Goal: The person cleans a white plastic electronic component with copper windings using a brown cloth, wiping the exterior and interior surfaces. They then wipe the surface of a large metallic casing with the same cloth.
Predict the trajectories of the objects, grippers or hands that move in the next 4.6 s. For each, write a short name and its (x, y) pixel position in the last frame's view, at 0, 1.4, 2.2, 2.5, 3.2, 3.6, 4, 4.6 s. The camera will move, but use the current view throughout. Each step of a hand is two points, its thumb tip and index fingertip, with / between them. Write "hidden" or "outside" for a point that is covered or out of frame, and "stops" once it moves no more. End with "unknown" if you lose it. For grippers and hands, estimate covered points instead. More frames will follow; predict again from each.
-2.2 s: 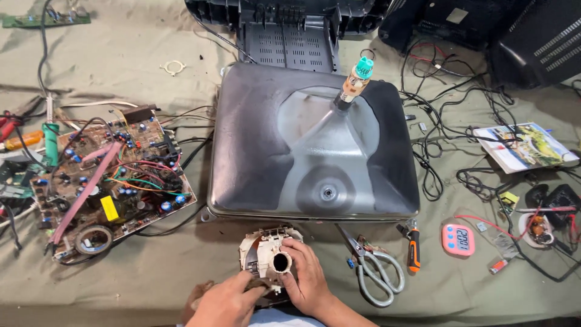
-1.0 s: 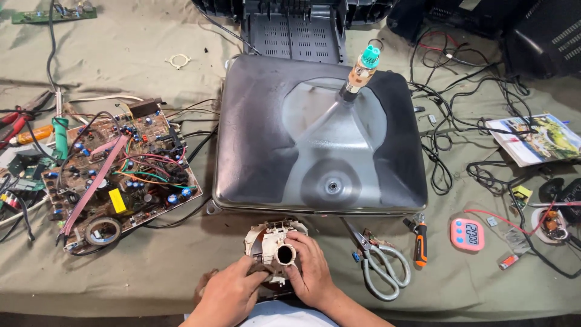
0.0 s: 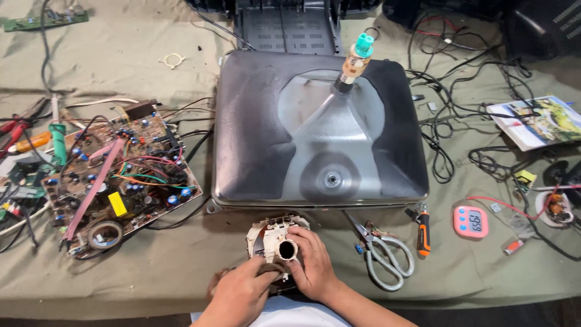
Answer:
brown cloth: (270, 270) (226, 243) (256, 246) (263, 241) (264, 251) (216, 275) (246, 262) (259, 265)
left hand: (268, 282)/(277, 276) (229, 250)/(237, 241) (255, 257)/(266, 250) (262, 253)/(272, 248) (264, 264)/(272, 254) (267, 265)/(271, 253) (247, 272)/(250, 264) (258, 277)/(266, 272)

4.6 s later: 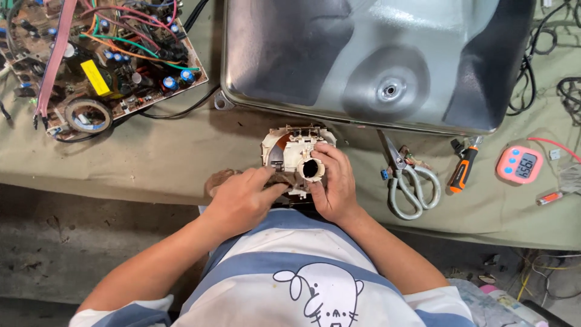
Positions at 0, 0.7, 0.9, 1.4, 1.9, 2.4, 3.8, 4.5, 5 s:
brown cloth: (275, 180) (271, 171) (254, 171) (275, 171) (277, 170) (279, 166) (263, 172) (281, 159) (277, 165)
left hand: (272, 193)/(282, 188) (267, 181)/(274, 180) (252, 178)/(260, 175) (272, 179)/(280, 177) (272, 180)/(281, 177) (276, 175)/(289, 172) (262, 180)/(276, 178) (271, 169)/(292, 161) (270, 175)/(289, 167)

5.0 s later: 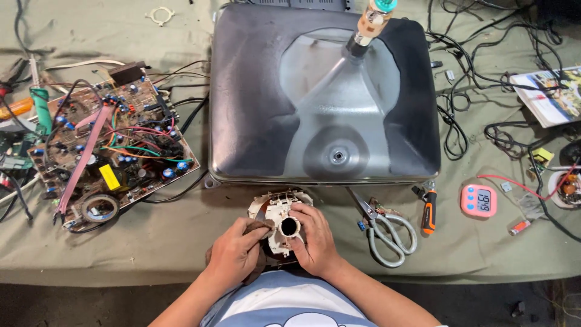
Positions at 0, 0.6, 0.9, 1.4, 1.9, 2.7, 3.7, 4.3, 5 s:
brown cloth: (259, 228) (257, 229) (264, 216) (261, 220) (259, 223) (268, 204) (262, 222) stops
left hand: (253, 238)/(269, 229) (252, 241)/(267, 230) (259, 232)/(274, 219) (253, 235)/(271, 223) (250, 237)/(269, 226) (267, 218)/(278, 206) (257, 235)/(275, 225) (262, 229)/(278, 220) (256, 229)/(273, 220)

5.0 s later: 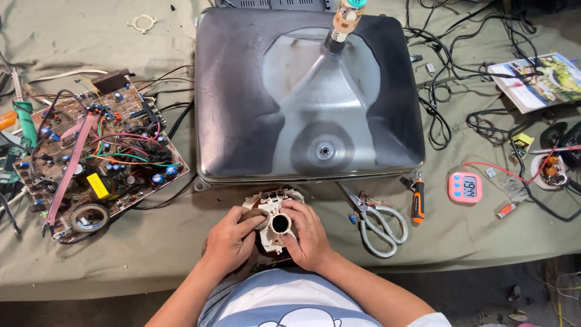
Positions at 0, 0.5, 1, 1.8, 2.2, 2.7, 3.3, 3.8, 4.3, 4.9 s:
brown cloth: (254, 216) (256, 219) (238, 216) (250, 266) (244, 266) (241, 264) (244, 268) (240, 270) (300, 282) (312, 213)
left hand: (248, 228)/(264, 218) (255, 230)/(268, 222) (248, 225)/(255, 215) (251, 227)/(258, 215) (240, 225)/(244, 212) (233, 243)/(238, 231) (234, 261)/(243, 247) (219, 272)/(215, 275) (291, 290)/(276, 259) (295, 245)/(273, 214)
right hand: (282, 234)/(281, 211) (283, 234)/(280, 211) (279, 235)/(279, 210) (277, 235)/(278, 212) (278, 235)/(279, 212) (279, 238)/(279, 212) (282, 236)/(280, 213) (295, 240)/(302, 216) (317, 288)/(323, 279) (308, 225)/(296, 203)

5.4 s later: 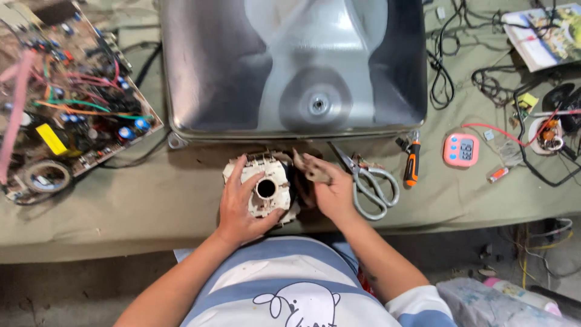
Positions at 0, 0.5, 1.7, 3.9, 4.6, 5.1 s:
brown cloth: (310, 174) (310, 186) (298, 173) (300, 182) (292, 173) (318, 206)
left hand: (282, 210)/(263, 176) (280, 212)/(263, 179) (276, 209)/(263, 178) outside/(448, 302) (288, 203)/(282, 179) (283, 198)/(267, 166)
right hand: (317, 177)/(306, 157) (312, 207)/(293, 191) (299, 181)/(292, 173) (307, 185)/(295, 169) (298, 182)/(282, 163) (328, 206)/(321, 191)

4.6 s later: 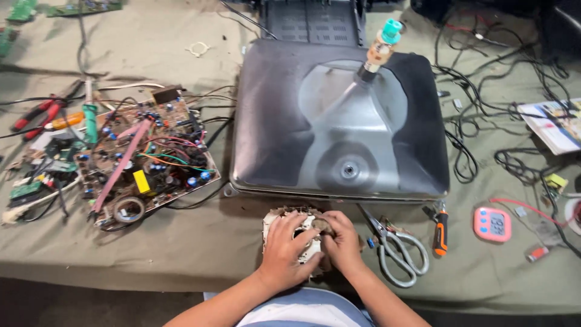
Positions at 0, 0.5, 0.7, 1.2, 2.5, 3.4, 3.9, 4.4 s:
white plastic deflection yoke with copper windings: (295, 240) (297, 241) (296, 240) (283, 248) (288, 244) (279, 248) (281, 252) (285, 254)
brown cloth: (324, 227) (347, 262) (354, 263) (368, 234) (354, 211) (338, 241) (357, 249) (334, 250)
left hand: (320, 253)/(317, 230) (315, 249)/(303, 218) (316, 246)/(309, 230) (277, 253)/(269, 242) (288, 265)/(278, 255) (279, 267)/(272, 257) (284, 276)/(276, 266) (299, 291)/(301, 280)
right hand: (329, 236)/(315, 217) (356, 264)/(350, 247) (362, 256)/(361, 252) (377, 234)/(379, 214) (359, 226)/(359, 218) (349, 255)/(355, 252) (377, 230)/(361, 217) (330, 251)/(339, 234)

